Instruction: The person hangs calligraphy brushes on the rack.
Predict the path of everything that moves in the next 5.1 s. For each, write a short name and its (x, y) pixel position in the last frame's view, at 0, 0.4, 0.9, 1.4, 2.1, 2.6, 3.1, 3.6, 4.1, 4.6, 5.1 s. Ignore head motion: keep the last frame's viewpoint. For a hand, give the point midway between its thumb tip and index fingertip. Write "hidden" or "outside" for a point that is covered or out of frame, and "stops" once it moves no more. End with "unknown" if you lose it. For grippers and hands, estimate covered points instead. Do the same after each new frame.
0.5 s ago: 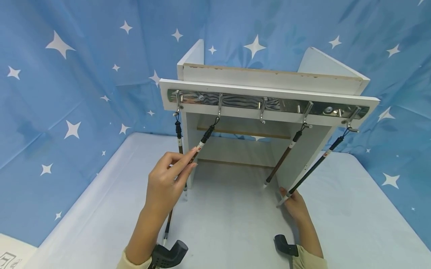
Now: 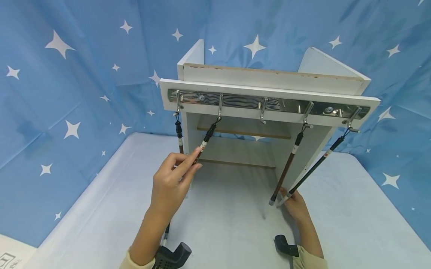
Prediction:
left hand: (203, 158) (203, 158) (205, 157) (206, 156) (202, 154) (206, 157) (205, 156) (205, 156) (204, 155) (207, 157) (212, 158)

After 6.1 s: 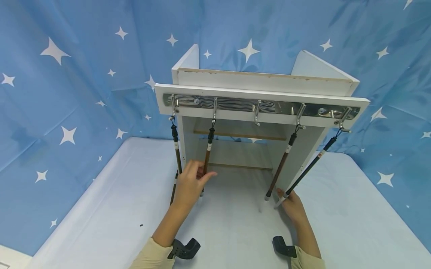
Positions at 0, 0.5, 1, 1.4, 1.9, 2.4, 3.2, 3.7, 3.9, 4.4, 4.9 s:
brown calligraphy brush with black cap: (207, 161) (210, 158) (216, 158) stops
left hand: (214, 173) (215, 179) (214, 175) (210, 167) (186, 154) (178, 151) (179, 155) (181, 173) (179, 181) (178, 186) (181, 180)

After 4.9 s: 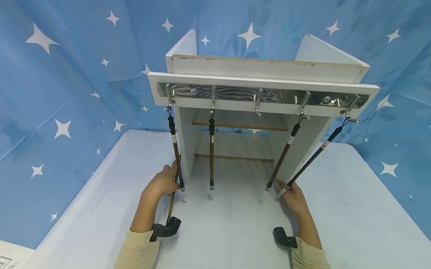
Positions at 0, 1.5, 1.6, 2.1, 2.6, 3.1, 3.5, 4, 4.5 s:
brown calligraphy brush with black cap: (173, 196) (186, 158) (190, 160) (201, 161) (218, 166) (245, 163) (246, 163) (248, 162) (251, 160)
left hand: (181, 173) (175, 148) (178, 150) (198, 156) (214, 159) (241, 152) (246, 155) (250, 155) (250, 154)

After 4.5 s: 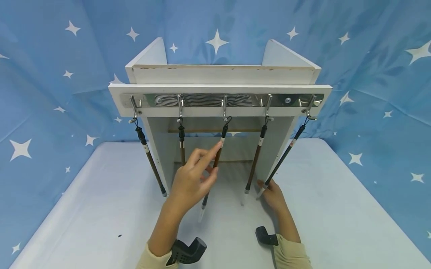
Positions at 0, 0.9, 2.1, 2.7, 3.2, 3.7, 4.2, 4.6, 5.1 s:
right hand: (264, 178) (266, 173) (276, 169) stops

